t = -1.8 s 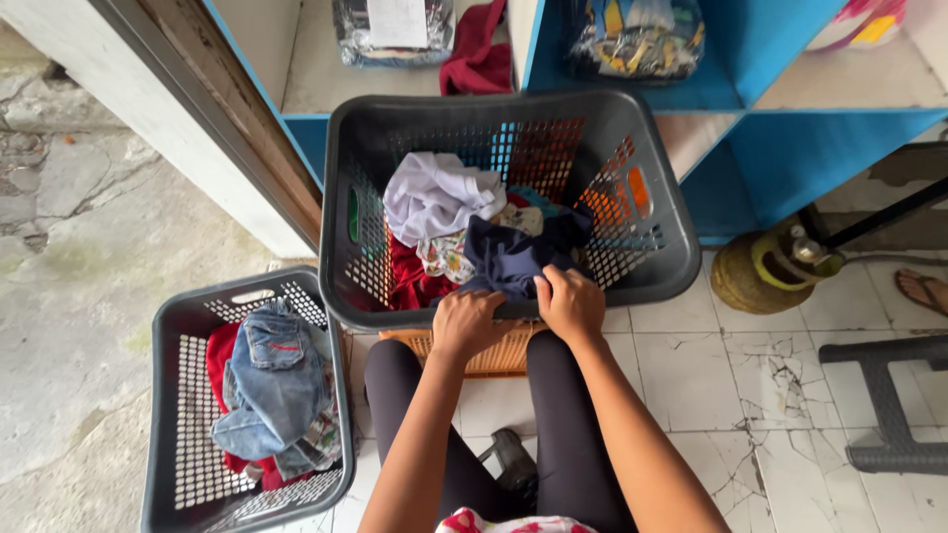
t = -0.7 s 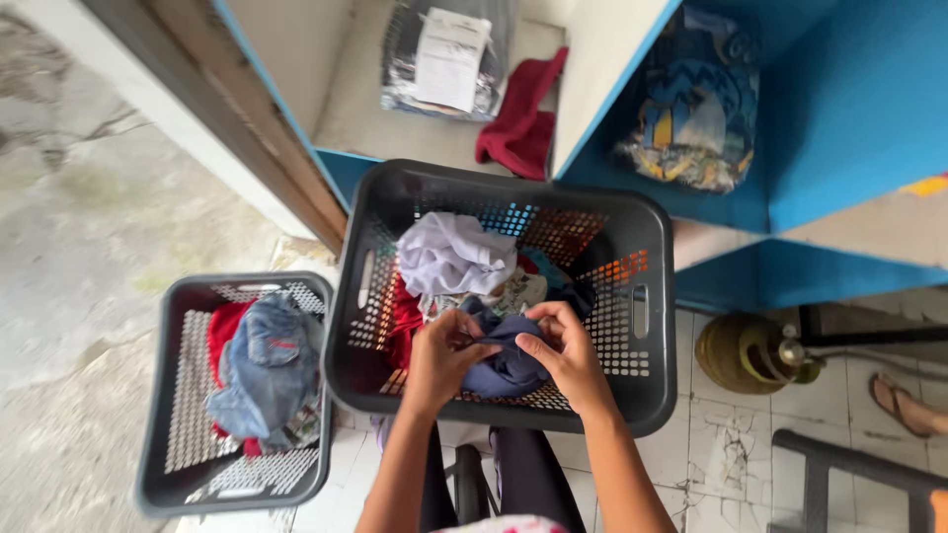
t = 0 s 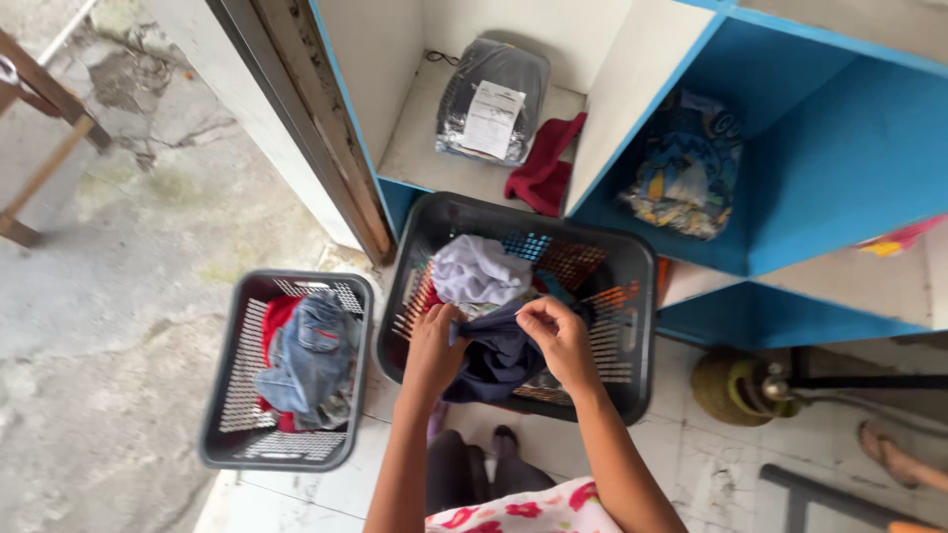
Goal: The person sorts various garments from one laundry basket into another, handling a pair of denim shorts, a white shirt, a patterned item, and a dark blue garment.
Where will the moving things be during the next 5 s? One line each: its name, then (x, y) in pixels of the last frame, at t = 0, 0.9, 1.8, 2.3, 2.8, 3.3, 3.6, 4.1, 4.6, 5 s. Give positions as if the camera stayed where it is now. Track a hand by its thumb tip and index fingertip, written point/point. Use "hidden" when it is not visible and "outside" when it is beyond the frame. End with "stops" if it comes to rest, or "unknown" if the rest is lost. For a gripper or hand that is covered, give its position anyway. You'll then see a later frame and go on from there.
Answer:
dark blue garment: (495, 352) (468, 320) (551, 319) (566, 313) (536, 316) (530, 304) (513, 289) (451, 293) (443, 292) (441, 291)
left hand: (467, 337)/(461, 318) (430, 314)/(419, 298) (509, 280)/(503, 263) (523, 267)/(519, 250) (484, 275)/(493, 272) (462, 273)/(452, 254) (439, 273)/(447, 246) (383, 270)/(389, 251) (376, 267)/(380, 249) (374, 270)/(378, 250)
right hand: (518, 315)/(521, 317) (485, 283)/(491, 287) (601, 310)/(602, 301) (614, 302)/(614, 290) (577, 304)/(577, 291) (602, 265)/(605, 253) (596, 246)/(597, 227) (524, 234)/(531, 231) (516, 237)/(521, 233) (510, 242)/(518, 233)

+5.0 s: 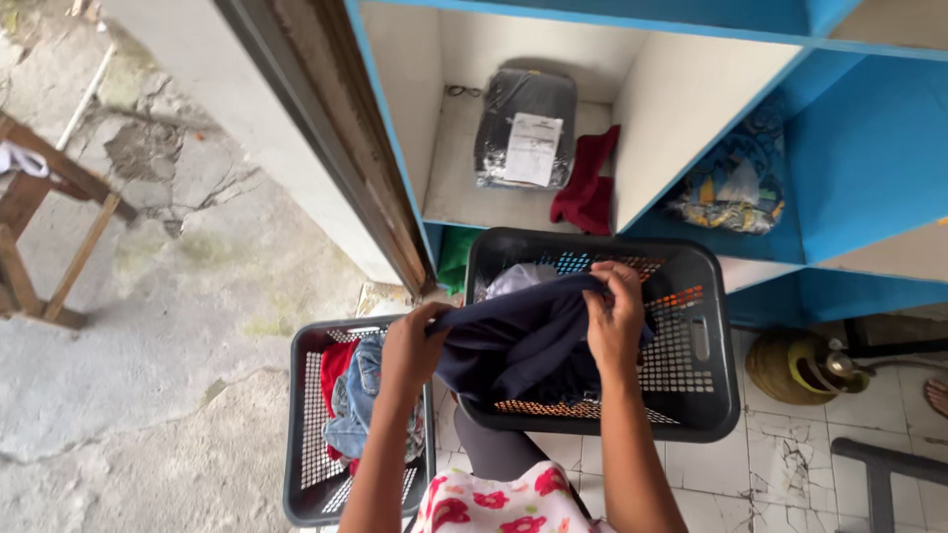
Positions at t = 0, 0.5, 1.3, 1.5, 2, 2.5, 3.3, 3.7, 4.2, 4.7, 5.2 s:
dark blue garment: (521, 341) (527, 356) (556, 380) (551, 380) (532, 370) (520, 361) (543, 341) (547, 351) (554, 366) (563, 374) (571, 380)
left hand: (450, 327)/(450, 307) (450, 325)/(456, 304) (487, 371)/(488, 347) (485, 368)/(486, 345) (474, 334)/(476, 312) (470, 330)/(464, 320) (504, 318)/(504, 329) (518, 331)/(514, 330) (508, 328)/(506, 328) (529, 332)/(527, 333) (531, 330)/(530, 330)
right hand: (583, 283)/(592, 273) (596, 314)/(602, 304) (622, 351)/(626, 336) (609, 349)/(611, 337) (625, 341)/(632, 332) (598, 324)/(605, 311) (574, 319)/(573, 306) (588, 358)/(593, 353) (591, 363)/(597, 355) (590, 350)/(594, 344) (606, 346)/(611, 336)

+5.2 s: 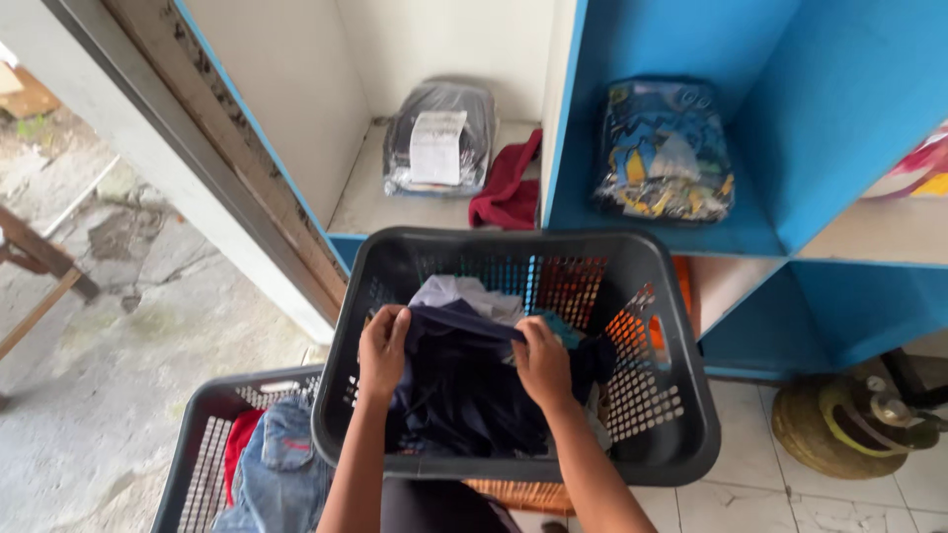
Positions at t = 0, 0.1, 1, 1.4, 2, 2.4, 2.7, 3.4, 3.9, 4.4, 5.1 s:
dark blue garment: (465, 382) (466, 381) (452, 353) (456, 360) (471, 379) (478, 372) (479, 313) (497, 402) (493, 403) (497, 389) (508, 399)
left hand: (406, 311)/(409, 315) (410, 310)/(414, 317) (458, 375)/(451, 375) (485, 399)/(476, 402) (433, 396)/(426, 393) (450, 368)/(439, 355) (392, 263)/(394, 241) (416, 356)/(420, 343) (415, 349)/(418, 334) (421, 353)/(422, 338) (411, 389)/(415, 376)
right hand: (515, 340)/(519, 326) (514, 341)/(518, 326) (524, 377)/(515, 356) (532, 374)/(527, 366) (525, 390)/(524, 384) (542, 332)/(538, 333) (605, 213)/(599, 198) (620, 427)/(625, 423) (617, 418)/(625, 419) (607, 430)/(614, 427) (605, 458)/(615, 447)

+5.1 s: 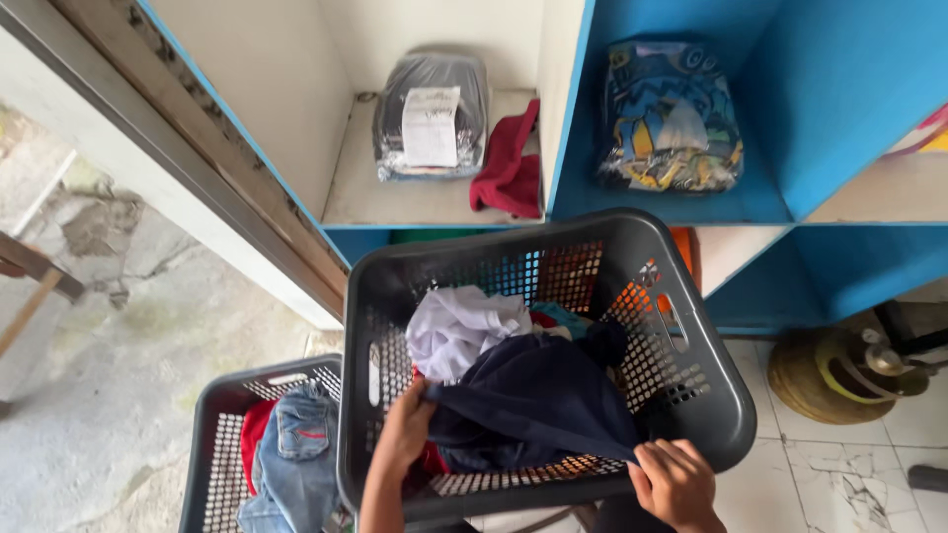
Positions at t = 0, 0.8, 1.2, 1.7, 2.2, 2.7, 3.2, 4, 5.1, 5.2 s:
dark blue garment: (530, 400) (512, 341) (529, 354) (596, 301) (514, 377) (532, 338) (518, 384) (542, 351) (523, 374) (527, 374)
large black laundry basket: (539, 370) (529, 398) stops
left hand: (432, 397)/(435, 383) (423, 241)/(447, 251) (458, 311)/(437, 285) (512, 346)/(505, 323) (487, 306)/(504, 291) (425, 280)/(410, 255) (469, 292)/(484, 286) (516, 345)/(478, 321) (498, 355)/(485, 304) (488, 344)/(474, 302)
right hand: (630, 451)/(638, 439) (558, 273)/(595, 223) (560, 272)/(554, 250) (676, 204)/(692, 156) (532, 335)/(541, 276) (633, 241)/(626, 212) (533, 329)/(540, 280) (563, 264)/(545, 252) (519, 311)/(533, 324) (524, 301)/(539, 318)

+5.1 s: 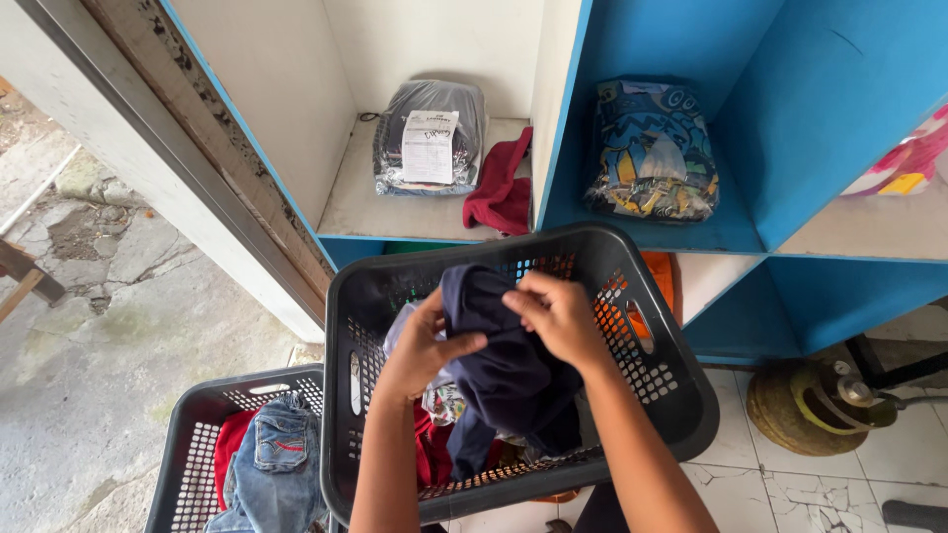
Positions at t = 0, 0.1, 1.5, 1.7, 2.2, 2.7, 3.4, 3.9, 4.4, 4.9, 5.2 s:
dark blue garment: (507, 358) (510, 359) (495, 332) (486, 319) (532, 309) (485, 348) (513, 296) (519, 309) (506, 316) (634, 311) (556, 314)
left hand: (483, 339)/(474, 290) (474, 329)/(464, 289) (427, 244)/(442, 244) (414, 228)/(422, 233) (505, 300)/(487, 265) (448, 262)/(458, 256) (273, 254)/(285, 244) (316, 254)/(336, 250) (577, 341)/(537, 286) (499, 333)/(492, 304) (593, 353)/(574, 343)
right hand: (506, 298)/(518, 312) (512, 289)/(524, 306) (483, 324)/(506, 270) (492, 292)/(501, 278) (564, 181)/(553, 189) (492, 312)/(511, 257) (819, 221)/(799, 202) (773, 218)/(757, 200) (616, 238)/(629, 186) (778, 191)/(839, 118) (632, 215)/(660, 142)

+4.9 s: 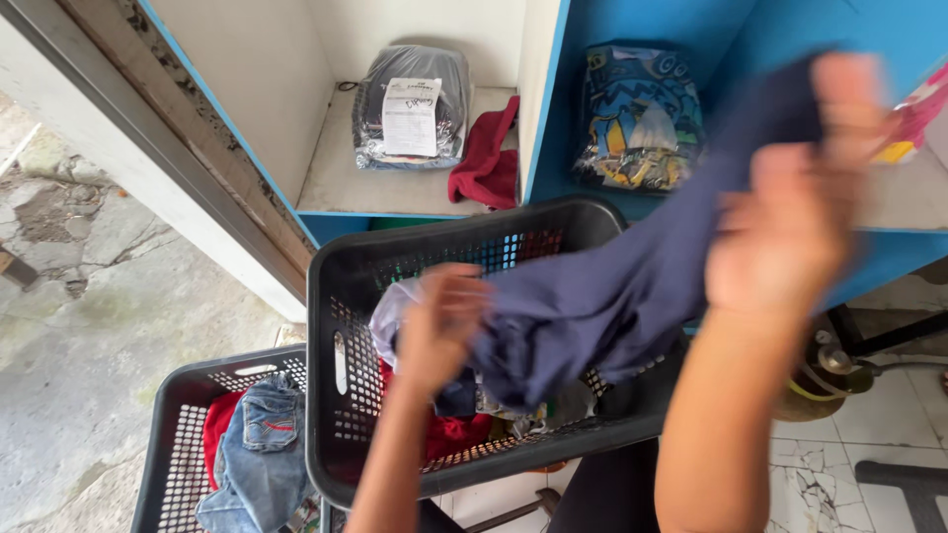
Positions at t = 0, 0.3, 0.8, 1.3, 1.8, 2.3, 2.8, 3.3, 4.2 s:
dark blue garment: (615, 289) (537, 294) (495, 332) (447, 322) (499, 334) (468, 333) (506, 355) (569, 325) (528, 328)
left hand: (480, 315)/(473, 285) (575, 332)/(557, 322) (415, 251)/(424, 254) (244, 272)/(264, 262) (429, 311)/(430, 314) (270, 327)/(285, 307) (479, 344)/(447, 289) (422, 338)/(406, 318) (429, 316)/(416, 302)
right hand: (757, 162)/(820, 86) (611, 191)/(639, 114) (511, 324)/(512, 263) (543, 306)/(535, 296) (466, 373)/(474, 341) (595, 279)/(605, 264) (518, 316)/(497, 322) (666, 245)/(657, 222) (635, 246)/(622, 223)

